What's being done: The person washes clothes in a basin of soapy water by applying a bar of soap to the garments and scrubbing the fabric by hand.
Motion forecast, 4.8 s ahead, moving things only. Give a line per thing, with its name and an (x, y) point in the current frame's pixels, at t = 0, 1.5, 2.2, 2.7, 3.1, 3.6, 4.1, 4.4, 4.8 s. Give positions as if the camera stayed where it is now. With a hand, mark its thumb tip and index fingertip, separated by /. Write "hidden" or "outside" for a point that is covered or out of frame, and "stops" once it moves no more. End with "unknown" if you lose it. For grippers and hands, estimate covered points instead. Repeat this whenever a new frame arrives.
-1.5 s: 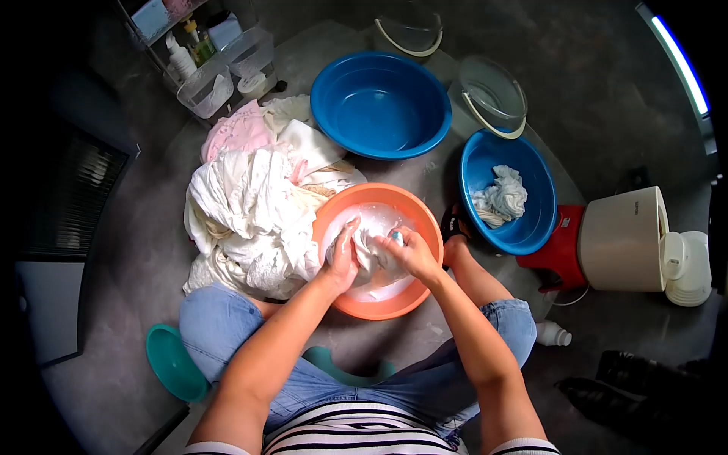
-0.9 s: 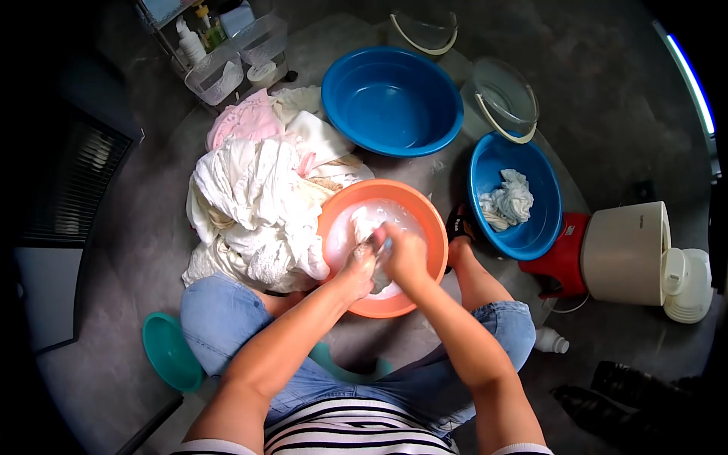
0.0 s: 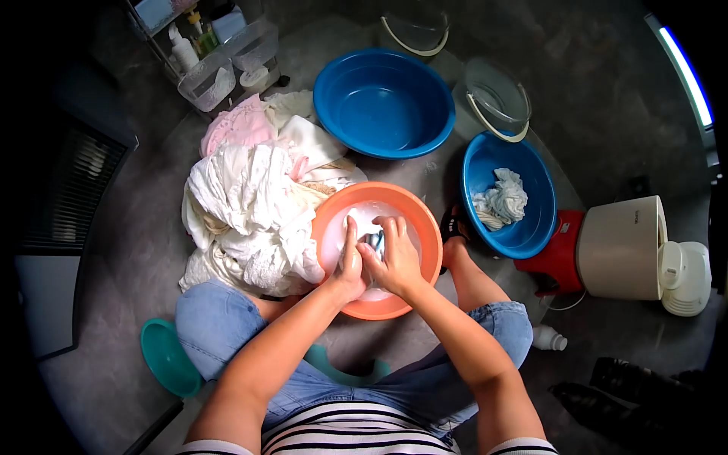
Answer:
white garment with blue trim: (372, 246) (358, 233) (359, 229) (351, 239) (371, 242) (356, 240) (370, 242) (360, 236) (353, 241)
left hand: (348, 218)/(376, 223) (369, 229)/(359, 227) (367, 234)/(354, 220) (344, 224)/(351, 216) (359, 217)/(366, 223) (343, 218)/(350, 217) (367, 230)/(366, 229) (358, 226)/(351, 229) (348, 216)/(358, 214)
right hand: (364, 245)/(377, 224) (375, 238)/(376, 231) (378, 244)/(384, 230) (339, 261)/(340, 254) (384, 242)/(380, 223) (359, 257)/(349, 248) (379, 241)/(382, 245) (374, 255)/(361, 234) (346, 260)/(345, 249)

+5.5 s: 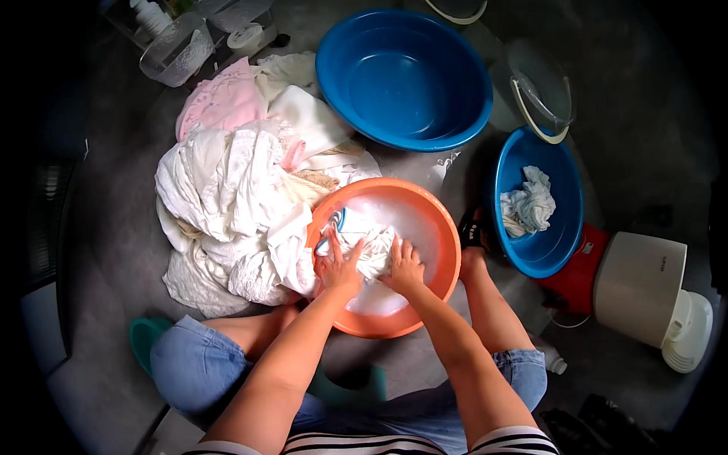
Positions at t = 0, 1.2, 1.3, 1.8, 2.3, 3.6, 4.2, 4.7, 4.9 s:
white garment with blue trim: (364, 245) (397, 247) (397, 259) (394, 264) (391, 252) (385, 234) (399, 236) (416, 269) (389, 278)
left hand: (359, 277)/(355, 239) (378, 292)/(412, 286) (386, 307)/(421, 299) (374, 303)/(425, 298) (406, 332)/(425, 299) (417, 324)/(395, 247) (382, 272)/(400, 234) (473, 414)/(478, 409) (440, 410)/(438, 409)
right hand: (382, 279)/(398, 239) (467, 262)/(458, 247) (464, 269)/(442, 255) (454, 308)/(446, 286) (458, 269)/(424, 261) (422, 263)/(428, 256) (465, 340)/(481, 331) (462, 289)/(439, 291) (404, 300)/(399, 303)

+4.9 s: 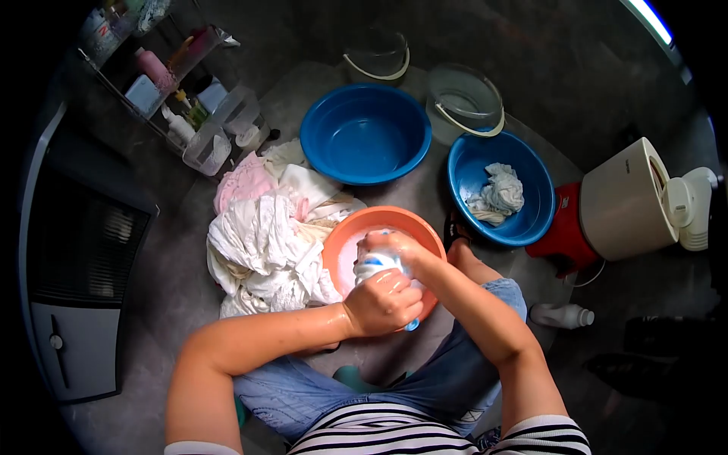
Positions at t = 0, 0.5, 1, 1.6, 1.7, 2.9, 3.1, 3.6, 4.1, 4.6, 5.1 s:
white garment with blue trim: (382, 268) (383, 268) (497, 177) (488, 184) stops
white long-sleeved garment: (257, 233) (257, 233) (257, 233) (263, 240) (264, 243) (270, 243) (271, 240) (307, 244) (362, 257) (357, 262) (358, 254)
left hand: (407, 311)/(404, 307) (389, 270)/(393, 259) (420, 237)/(406, 206) (294, 269)/(286, 262) (285, 279)/(279, 272) (264, 263)/(253, 272) (255, 259)/(262, 258) (337, 260)/(344, 269) (384, 288)/(390, 286) (313, 255)/(289, 246) (382, 282)/(385, 276)
right hand: (361, 242)/(362, 248) (384, 241)/(383, 238) (493, 189)/(498, 199) (347, 262)/(350, 256) (326, 269)/(324, 257) (311, 235)/(312, 240) (330, 234)/(328, 239) (358, 235)/(337, 241) (436, 226)/(410, 222) (414, 250)/(409, 255) (420, 236)/(412, 240)

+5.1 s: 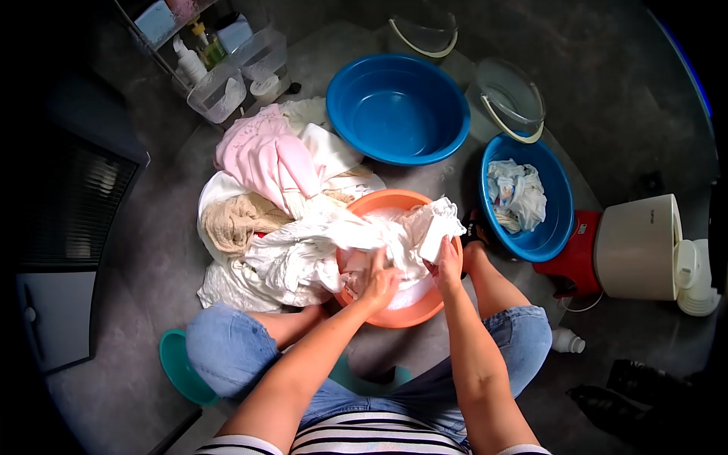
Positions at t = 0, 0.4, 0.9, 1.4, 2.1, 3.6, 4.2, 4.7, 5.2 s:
white long-sleeved garment: (375, 241) (368, 261) (366, 249) (376, 266) (382, 270) (387, 260) (388, 255) (423, 259) (343, 228)
white bar of soap: (435, 239) (407, 238) (306, 190) stops
left hand: (398, 277)/(401, 271) (348, 248)/(339, 231) (314, 244)/(300, 213) (381, 284)/(384, 267) (377, 280)/(386, 251) (381, 260)/(372, 232) (371, 267)/(363, 253) (397, 261)/(392, 239) (314, 226)/(309, 216)
right hand: (447, 235)/(435, 237) (414, 232)/(407, 239) (348, 234)/(357, 214) (395, 279)/(398, 259) (400, 267)/(394, 248) (413, 252)/(418, 230) (418, 263)/(419, 247) (477, 249)/(475, 218) (373, 222)/(380, 207)

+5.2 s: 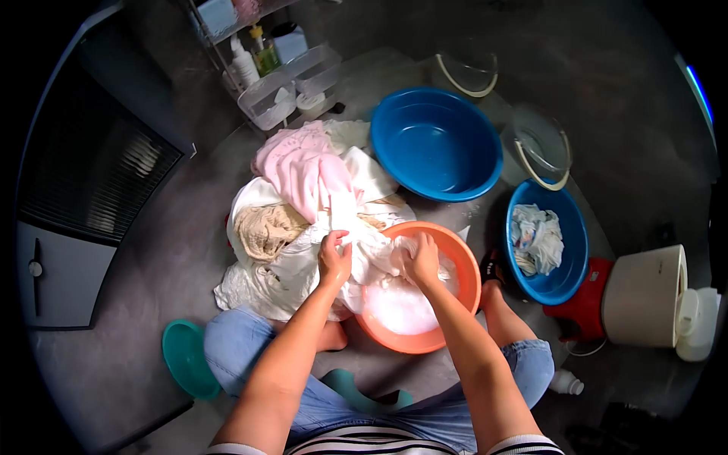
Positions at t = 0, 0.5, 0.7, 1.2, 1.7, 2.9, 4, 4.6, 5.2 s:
white long-sleeved garment: (375, 253) (346, 263) (360, 254) (367, 255) (367, 281) (376, 283) (376, 277) (395, 288) (398, 293)
white bar of soap: (342, 210) (344, 204) (360, 197) (390, 275) (434, 288) (396, 302) (405, 300) (378, 329) (423, 280)
left hand: (348, 246)/(345, 236) (337, 248)/(335, 241) (348, 256)/(340, 248) (371, 264)/(368, 265) (341, 260)/(334, 245) (360, 269)/(414, 275) (382, 273)/(422, 289) (367, 268)/(407, 274) (394, 280)/(420, 286)
right hand: (404, 250)/(413, 238) (333, 219)/(364, 189) (351, 210)/(361, 194) (379, 291)/(379, 270) (422, 292)/(419, 286) (379, 321)/(408, 287) (399, 314)/(414, 293) (366, 352)/(378, 319) (404, 287)/(431, 279)

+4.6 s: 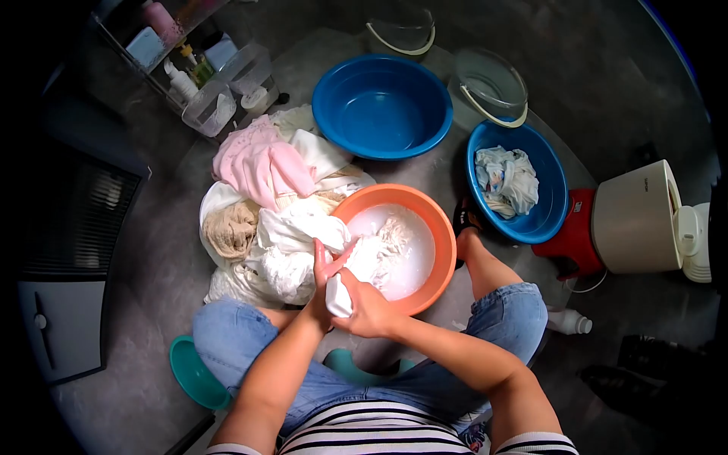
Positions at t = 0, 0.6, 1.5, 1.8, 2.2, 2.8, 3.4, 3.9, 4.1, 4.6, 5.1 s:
white long-sleeved garment: (347, 250) (354, 256) (357, 257) (362, 268) (359, 265) (347, 239) (349, 253) (364, 256) (380, 250) (373, 251) (368, 266)
white bar of soap: (338, 295) (378, 238) (395, 227) (382, 237) (389, 261) (376, 271) (372, 232) (401, 231) (411, 231) (389, 240) hidden
left hand: (314, 237)/(361, 235) (345, 243)/(377, 245) (355, 241)/(368, 239) (349, 234)/(368, 245) (362, 254)/(361, 231) (321, 224)/(345, 212) (338, 241)/(347, 246) (345, 244)/(361, 246) (387, 282)/(395, 278) (353, 230)/(379, 235) (352, 247)/(373, 242)
right hand: (330, 320)/(336, 285) (358, 248)/(387, 235) (377, 232)/(395, 217) (371, 235)/(376, 228) (382, 276)/(369, 260) (368, 283)/(352, 263) (369, 235)/(374, 223) (383, 237)/(368, 241) (396, 242)/(392, 226) (382, 261)/(378, 228) (354, 241)/(367, 215)

